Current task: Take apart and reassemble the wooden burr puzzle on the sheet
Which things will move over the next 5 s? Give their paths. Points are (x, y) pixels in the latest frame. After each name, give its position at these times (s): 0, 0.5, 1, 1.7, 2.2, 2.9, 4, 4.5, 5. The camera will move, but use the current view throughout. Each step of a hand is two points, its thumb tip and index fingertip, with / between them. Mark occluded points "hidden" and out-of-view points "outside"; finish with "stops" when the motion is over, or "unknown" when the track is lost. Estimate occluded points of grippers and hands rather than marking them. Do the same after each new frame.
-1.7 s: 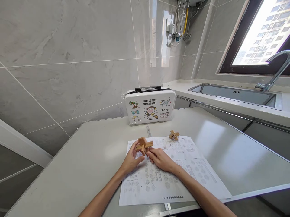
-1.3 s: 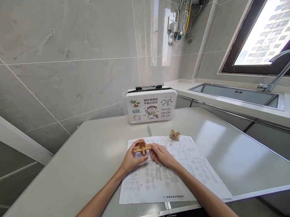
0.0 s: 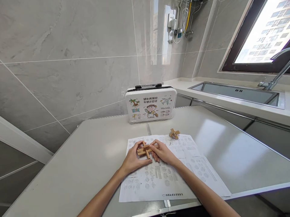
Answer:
flat slotted wooden puzzle piece: (142, 151) (142, 151) (142, 151) (142, 149) (140, 151) (141, 143) (140, 140) (135, 143) (135, 141)
flat notched wooden puzzle piece: (145, 149) (145, 149) (145, 150) (147, 148) (147, 150) (146, 146) (152, 137) (150, 139) (145, 144)
flat wooden puzzle slat: (147, 152) (146, 152) (147, 152) (148, 151) (148, 153) (147, 144) (154, 139) (151, 140) (148, 146)
left hand: (151, 161)/(146, 143) (151, 161)/(146, 142) (152, 162)/(146, 143) (151, 159)/(145, 141) (151, 165)/(148, 142) (146, 151)/(146, 144) (139, 142)/(138, 142) (134, 143)/(133, 142) (132, 141)/(130, 139)
right hand: (149, 145)/(151, 148) (150, 145)/(151, 148) (149, 145)/(151, 148) (150, 144)/(151, 148) (150, 147)/(152, 150) (151, 144)/(153, 149) (156, 137)/(159, 142) (155, 138)/(158, 144) (151, 142)/(153, 147)

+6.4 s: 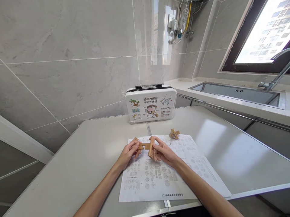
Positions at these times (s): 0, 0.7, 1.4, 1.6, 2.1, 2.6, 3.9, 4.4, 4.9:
flat wooden puzzle slat: (151, 148) (151, 148) (150, 148) (150, 148) (151, 147) (153, 147) (155, 145) (155, 146) (158, 145)

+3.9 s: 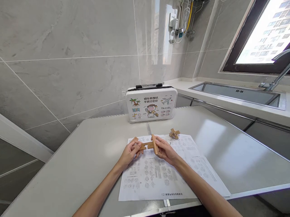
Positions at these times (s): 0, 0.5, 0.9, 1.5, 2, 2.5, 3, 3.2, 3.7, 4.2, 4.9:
flat slotted wooden puzzle piece: (135, 140) (135, 140) (135, 140) (135, 140) (135, 140) (135, 140) (135, 140) (135, 140) (134, 140) (129, 143) (130, 142)
flat notched wooden puzzle piece: (147, 145) (146, 145) (148, 146) (146, 144) (146, 146) (147, 149) (145, 147) (142, 149) (136, 143) (138, 141) (133, 144)
flat wooden puzzle slat: (155, 145) (155, 145) (158, 145) (160, 144) (154, 150) (154, 152) (149, 152) (144, 152) (139, 145) (141, 143) (138, 145)
left hand: (142, 144)/(142, 147) (141, 143)/(141, 147) (143, 144)/(142, 146) (140, 142)/(140, 145) (141, 145)/(140, 148) (147, 153)/(146, 151) (146, 152)/(147, 148) (147, 154)/(149, 148) (139, 147)/(136, 141) (142, 149)/(144, 143) (149, 157)/(153, 148)
right hand: (155, 140)/(152, 141) (155, 141)/(152, 143) (155, 141)/(151, 144) (156, 137)/(156, 138) (154, 143)/(154, 142) (156, 144)/(155, 143) (152, 146)/(150, 145) (149, 150)/(146, 148) (150, 151)/(146, 147) (150, 151)/(146, 150) (151, 150)/(148, 152)

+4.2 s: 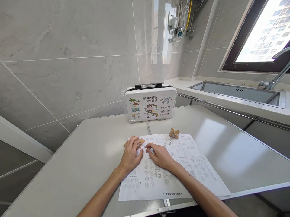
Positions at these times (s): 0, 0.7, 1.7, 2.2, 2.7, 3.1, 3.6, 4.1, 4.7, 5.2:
flat notched wooden puzzle piece: (137, 141) (132, 144) stops
chunky wooden block burr puzzle: (174, 133) (174, 133) (174, 133) (174, 133) (173, 134) (173, 134) (161, 134) (146, 146) (143, 147) (144, 152)
left hand: (142, 149)/(143, 142) (148, 157)/(152, 148) (149, 159)/(154, 150) (149, 159)/(153, 150) (149, 160)/(153, 151) (149, 159)/(153, 152) (148, 157)/(151, 151) (149, 153)/(147, 142) (147, 152)/(145, 141) (150, 159)/(149, 146)
right hand: (150, 151)/(146, 149) (151, 150)/(148, 151) (152, 152)/(147, 151) (160, 138)/(160, 136) (166, 136)/(169, 131) (167, 135)/(171, 131) (156, 137)/(158, 135) (152, 145)/(153, 151) (151, 145)/(149, 144) (147, 158)/(147, 160)

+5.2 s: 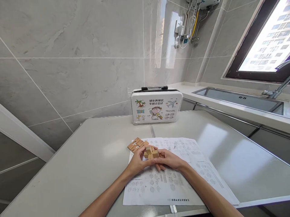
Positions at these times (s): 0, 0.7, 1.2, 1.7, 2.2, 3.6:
left hand: (156, 161)/(155, 148) (158, 161)/(152, 148) (155, 154)/(150, 145) (153, 151)/(149, 143) (155, 154)/(151, 145) (155, 161)/(148, 150)
right hand: (154, 159)/(152, 162) (153, 158)/(152, 153) (151, 154)/(151, 149) (153, 150)/(152, 150) (155, 152)/(153, 149) (156, 146)/(157, 149)

